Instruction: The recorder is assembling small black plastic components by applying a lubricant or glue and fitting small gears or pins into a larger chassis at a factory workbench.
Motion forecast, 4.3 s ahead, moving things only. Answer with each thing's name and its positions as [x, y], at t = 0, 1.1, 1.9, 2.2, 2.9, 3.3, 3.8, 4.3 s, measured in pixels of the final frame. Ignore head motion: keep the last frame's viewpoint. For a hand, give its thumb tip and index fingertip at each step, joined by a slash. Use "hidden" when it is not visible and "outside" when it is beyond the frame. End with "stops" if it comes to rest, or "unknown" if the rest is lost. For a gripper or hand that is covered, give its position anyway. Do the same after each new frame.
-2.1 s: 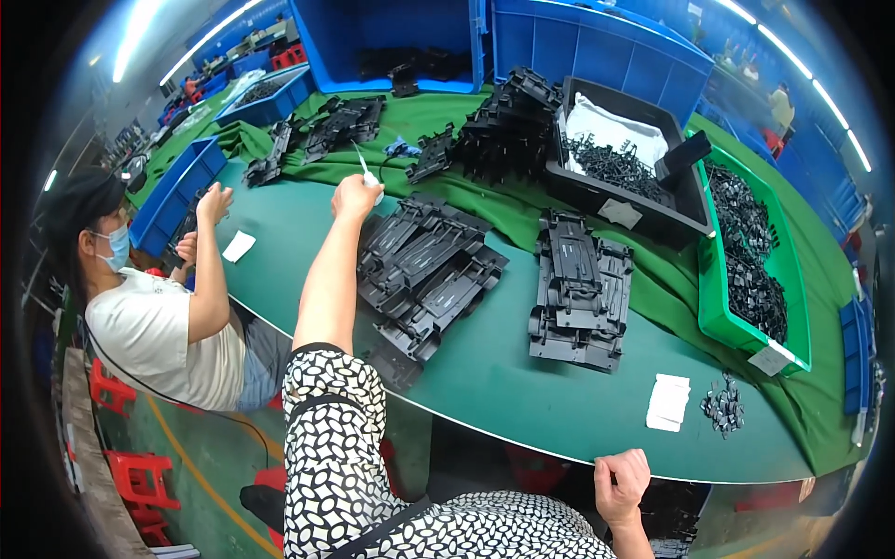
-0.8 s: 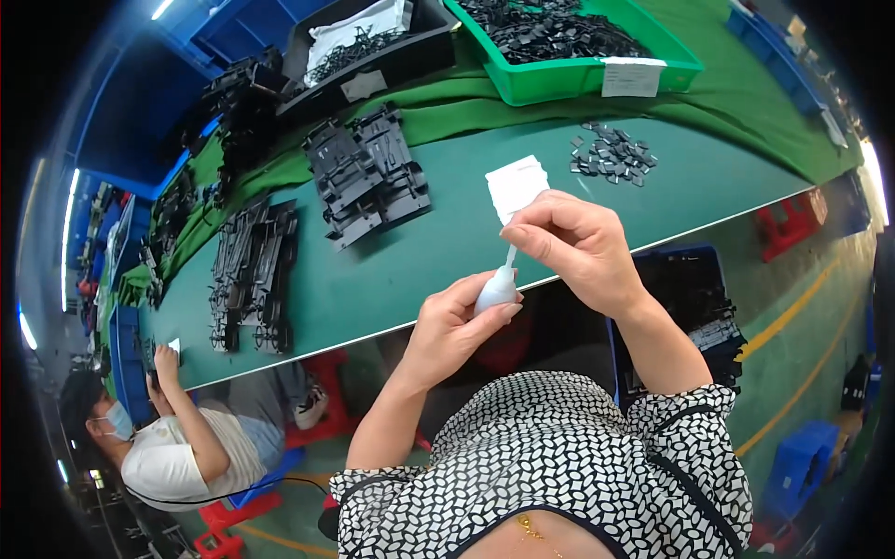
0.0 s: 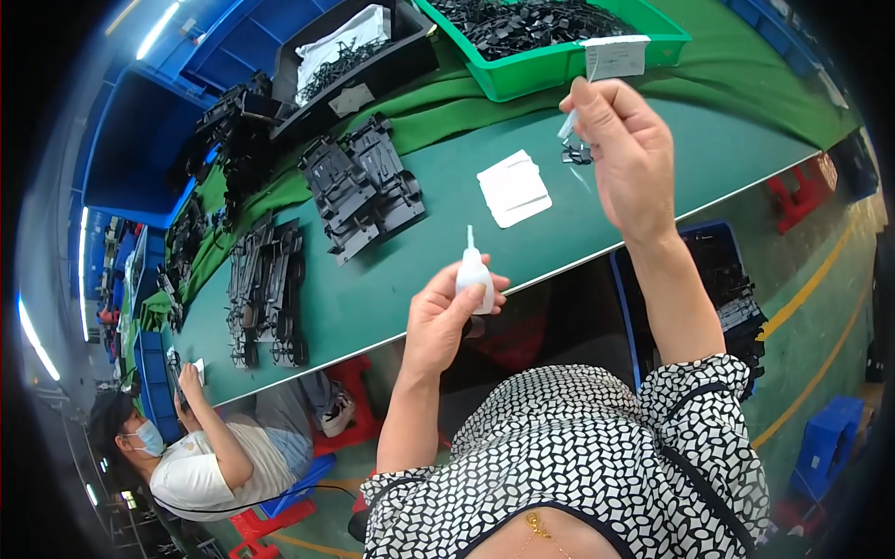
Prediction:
small white glue bottle: [474, 281] [443, 209] [440, 183] [443, 183] [445, 176] [448, 172] stops
thin translucent nozzle tip: [568, 126] [576, 189] stops
left hand: [477, 283]/[484, 259] [454, 209]/[445, 199] [450, 180]/[443, 166] [451, 179]/[443, 169] [454, 163]/[445, 157] [457, 160]/[449, 153] stops
right hand: [582, 89]/[565, 112] [578, 171]/[574, 180] stops

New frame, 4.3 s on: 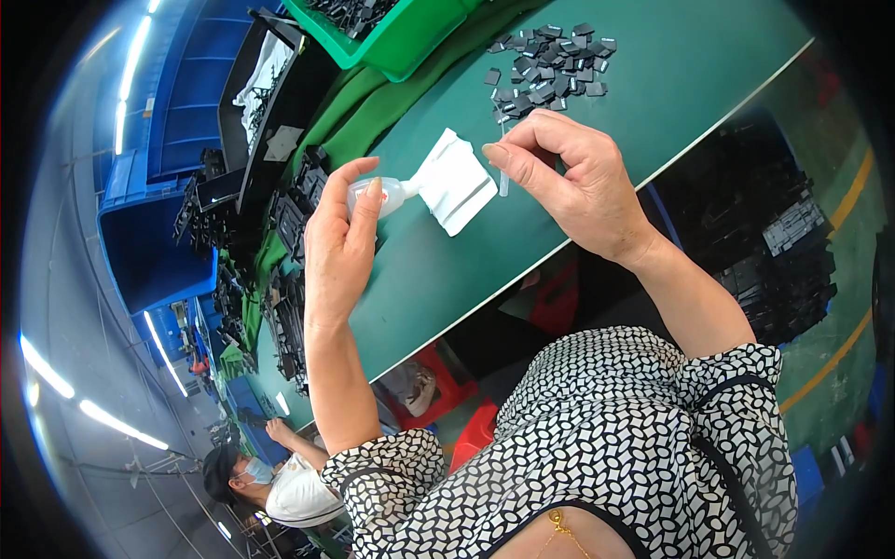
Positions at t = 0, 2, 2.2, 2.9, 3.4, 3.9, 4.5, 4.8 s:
small white glue bottle: [378, 196] [379, 193] [378, 193] [381, 232] [392, 245] [405, 259] stops
thin translucent nozzle tip: [503, 177] [504, 179] [502, 179] [506, 167] [401, 177] [408, 185] [409, 192] [409, 195]
left hand: [374, 183]/[372, 168] [379, 182]/[372, 156] [378, 181]/[372, 157] [359, 236]/[375, 210] unknown
right hand: [497, 155]/[505, 163] [496, 160]/[502, 163] [495, 163]/[501, 166] [503, 144]/[507, 154] [397, 140]/[401, 153] [392, 159]/[399, 163] [404, 165]/[410, 175] [406, 164]/[413, 173]

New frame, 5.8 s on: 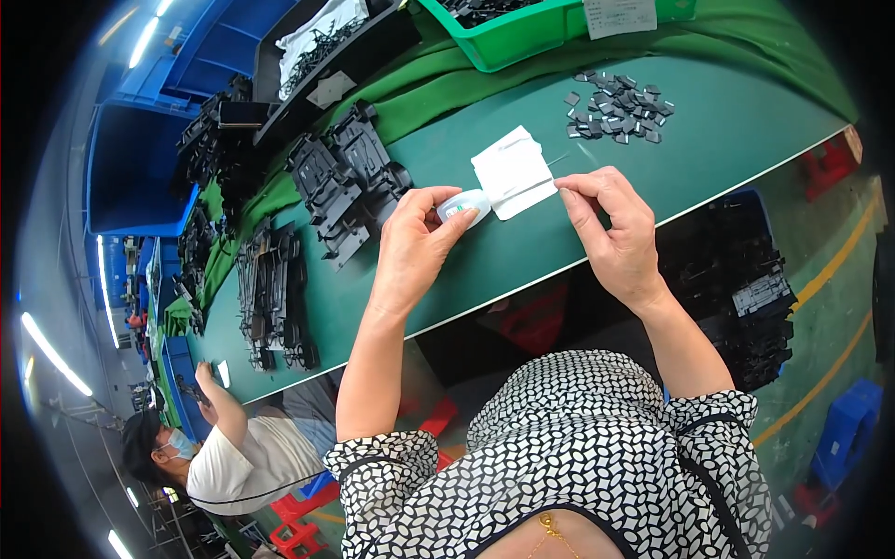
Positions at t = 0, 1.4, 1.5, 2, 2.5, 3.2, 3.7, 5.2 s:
small white glue bottle: [464, 210] [153, 315] [156, 306] [217, 281] [226, 274] stops
thin translucent nozzle tip: [522, 183] [120, 305] [130, 290] [194, 277] [203, 273] stops
black plastic toy car chassis: [273, 291] [273, 291] [273, 291] [273, 291] [273, 291] [263, 282] [325, 302] [452, 291]
left hand: [471, 212]/[458, 197] [223, 255]/[226, 236] [206, 259]/[207, 250] [246, 263]/[242, 267] [251, 280]/[247, 283] [265, 280]/[251, 257] [309, 328]/[310, 303] [406, 311]/[480, 279]
right hand: [571, 197]/[565, 186] [590, 189]/[583, 182] [588, 184]/[581, 180] [587, 189]/[581, 182] [577, 188]/[571, 180] [572, 198]/[564, 189] [533, 226]/[520, 215] [668, 131]/[668, 122]

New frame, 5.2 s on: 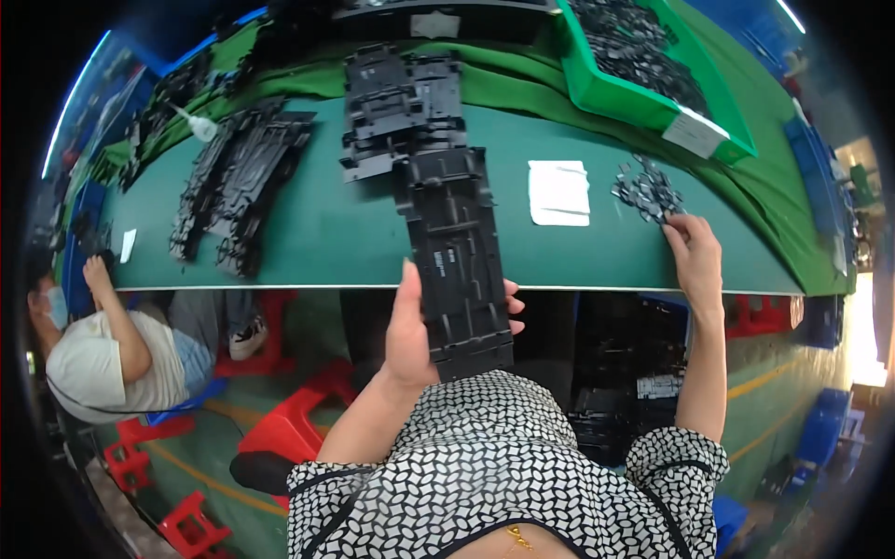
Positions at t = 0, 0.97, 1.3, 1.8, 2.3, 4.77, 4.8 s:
small black plastic tab: [666, 219] [624, 224] [621, 225] [593, 181] [560, 181] [580, 169] [585, 166]
left hand: [398, 260]/[495, 262] [385, 259]/[478, 264] [396, 255]/[487, 264] [398, 253]/[485, 252] [404, 252]/[491, 255] [401, 248]/[490, 245] [399, 250]/[489, 244]
right hand: [670, 228]/[672, 222] [640, 225]/[629, 214] [627, 234]/[620, 219] [604, 186]/[599, 184] [574, 180]/[573, 175] [599, 171]/[600, 164] [599, 172]/[600, 165]

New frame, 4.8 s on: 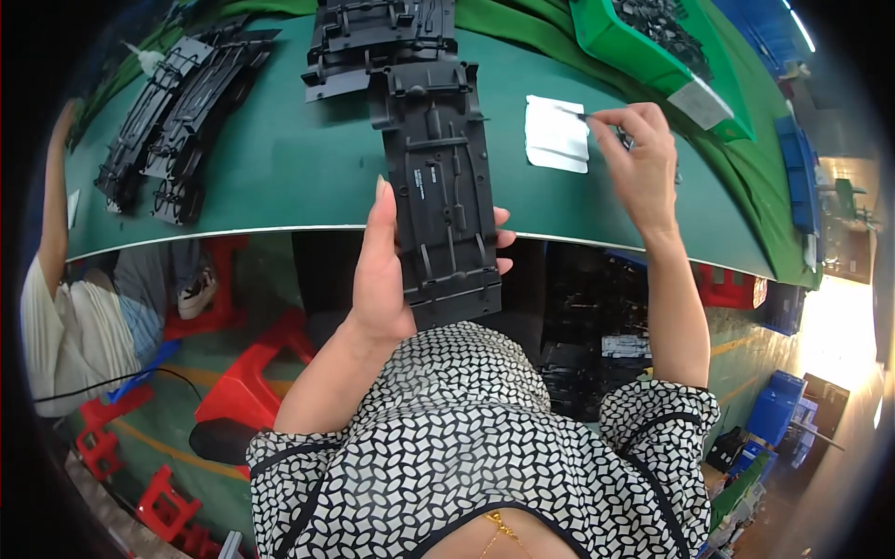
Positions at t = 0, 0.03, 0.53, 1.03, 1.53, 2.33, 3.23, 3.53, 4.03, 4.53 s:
black plastic toy car chassis: [439, 187] [438, 186] [410, 180] [416, 187] [423, 190] [372, 212] [375, 175] [388, 170] stops
small black plastic tab: [583, 116] [589, 114] [527, 270] [501, 287] [498, 292] [484, 294] [464, 272] [473, 265] stops
left hand: [373, 184]/[480, 185] [370, 186]/[479, 185] [334, 190]/[463, 180] [321, 212]/[474, 186] [327, 222]/[474, 187] [280, 282]/[465, 229] [296, 193]/[402, 155] [316, 183]/[422, 156] stops
right hand: [604, 122]/[607, 115] [604, 123]/[606, 116] [552, 283]/[552, 275] [524, 313]/[514, 299] [522, 313]/[520, 311] [497, 310]/[481, 315] [597, 250]/[597, 245] [656, 181]/[659, 169] [653, 168]/[652, 159] [660, 170]/[660, 167]

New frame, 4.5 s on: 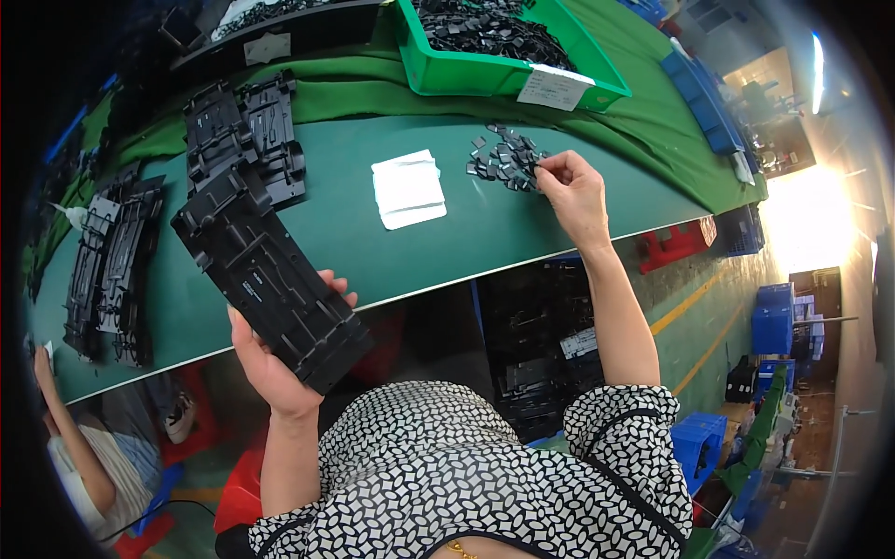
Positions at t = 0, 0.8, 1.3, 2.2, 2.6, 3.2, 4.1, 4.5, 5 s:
black plastic toy car chassis: [273, 282] [271, 282] [273, 279] [278, 276] [278, 275] [278, 275] [279, 274] [277, 273] [280, 266]
small black plastic tab: [537, 169] [497, 172] [466, 185] [411, 181] [412, 174] [410, 181] [410, 182] [407, 180] [431, 158]
left hand: [227, 309]/[294, 260] [226, 309]/[296, 257] [229, 309]/[300, 259] [238, 303]/[304, 256] [237, 301]/[302, 254] [239, 300]/[302, 257] [237, 301]/[303, 253] [236, 304]/[303, 256] [238, 288]/[305, 242]
right hand: [539, 171]/[539, 168] [510, 166]/[503, 170] [478, 181]/[473, 181] [416, 179]/[421, 173] [423, 174]/[425, 169] [426, 182]/[426, 176] [425, 177]/[425, 175] [426, 174]/[425, 172] [445, 153]/[450, 158]

